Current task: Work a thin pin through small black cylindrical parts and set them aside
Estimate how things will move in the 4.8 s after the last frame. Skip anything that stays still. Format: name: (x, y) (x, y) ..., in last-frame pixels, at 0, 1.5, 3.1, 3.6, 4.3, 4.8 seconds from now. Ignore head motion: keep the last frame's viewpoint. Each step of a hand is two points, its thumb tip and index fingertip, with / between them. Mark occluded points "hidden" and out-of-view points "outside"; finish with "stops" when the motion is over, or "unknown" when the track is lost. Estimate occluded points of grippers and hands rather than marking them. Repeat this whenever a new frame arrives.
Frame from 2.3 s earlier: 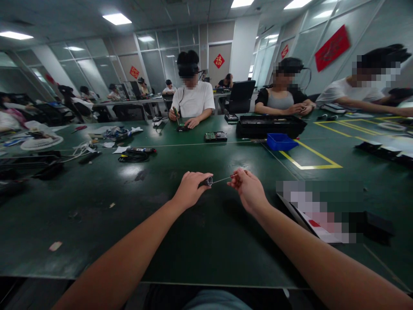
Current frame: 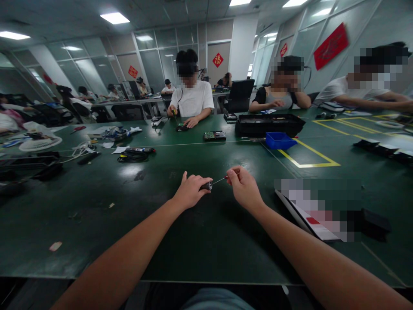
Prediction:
small black cylindrical part: (207, 185) (194, 180) hidden hidden hidden hidden
small black cylindrical part: hidden hidden hidden hidden (64, 180) (159, 166)
left hand: (209, 191)/(212, 180) (202, 175)/(202, 176) unknown
right hand: (229, 169)/(227, 175) (237, 165)/(233, 170) (233, 168)/(229, 174) stops

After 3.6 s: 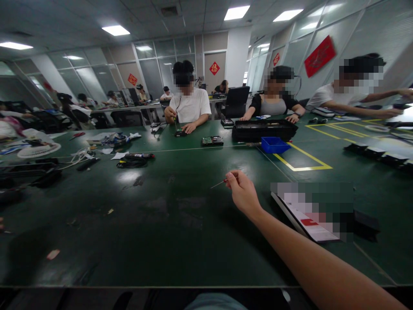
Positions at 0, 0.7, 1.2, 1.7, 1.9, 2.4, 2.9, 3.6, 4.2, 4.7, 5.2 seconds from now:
small black cylindrical part: hidden (64, 187) (159, 171) (209, 197) (206, 197) (202, 186) (201, 186) (202, 187) (202, 187) (205, 188) (206, 189)

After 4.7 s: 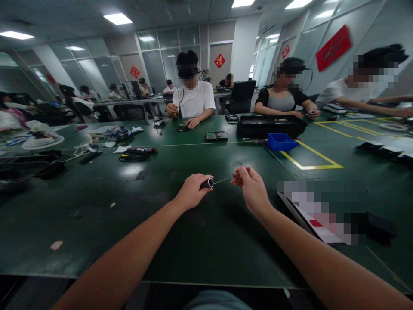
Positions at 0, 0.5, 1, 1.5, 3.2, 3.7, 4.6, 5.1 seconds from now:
small black cylindrical part: (208, 183) (209, 185) (194, 171) (202, 180) hidden hidden hidden hidden
small black cylindrical part: hidden hidden hidden hidden hidden hidden (134, 155) (211, 188)
left hand: (211, 189)/(214, 179) (211, 192)/(215, 181) (201, 171)/(200, 166) (208, 181)/(212, 178) unknown
right hand: (239, 165)/(236, 171) (233, 170)/(230, 175) (238, 168)/(234, 172) (239, 166)/(235, 171) (233, 170)/(230, 175) stops

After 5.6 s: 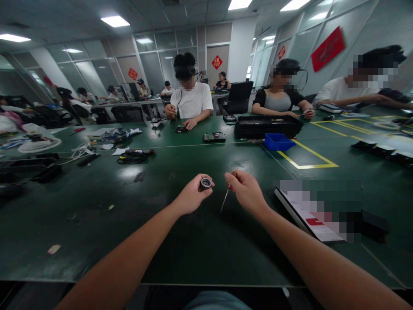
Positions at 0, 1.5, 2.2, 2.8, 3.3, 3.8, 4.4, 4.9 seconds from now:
thin metal pin tool with red handle: (227, 191) (222, 178) (221, 180) (221, 182) (226, 177) (225, 178) (224, 181) (227, 178)
right hand: (225, 173)/(228, 184) (227, 172)/(225, 175) (224, 176)/(226, 180) (227, 176)/(221, 177) (235, 165)/(231, 172) (232, 168)/(229, 173) (228, 173)/(226, 177) (232, 170)/(229, 174)

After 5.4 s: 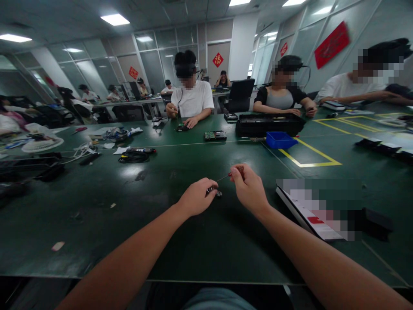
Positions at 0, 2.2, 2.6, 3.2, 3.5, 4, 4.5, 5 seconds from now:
small black cylindrical part: hidden hidden hidden hidden (89, 174) (187, 171) (201, 179) (203, 179)
right hand: (233, 168)/(230, 172) (228, 171)/(225, 176) stops

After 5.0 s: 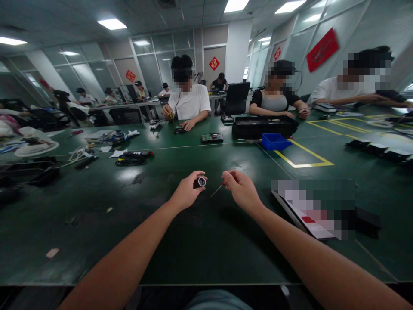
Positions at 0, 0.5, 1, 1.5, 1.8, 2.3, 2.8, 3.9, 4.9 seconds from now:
thin metal pin tool with red handle: (221, 185) (220, 177) (219, 178) (219, 181) (218, 182) (221, 176) stops
left hand: (204, 188)/(207, 175) (204, 188)/(207, 177) (205, 187)/(207, 177) (205, 189)/(209, 178) (204, 188)/(207, 178) (205, 184)/(208, 173) (206, 189)/(210, 179) (202, 179)/(200, 170) (209, 188)/(208, 186)
right hand: (223, 172)/(221, 179) (226, 171)/(222, 174) (222, 172)/(222, 180) (226, 172)/(221, 178) (225, 175)/(219, 179) (230, 167)/(226, 172) stops

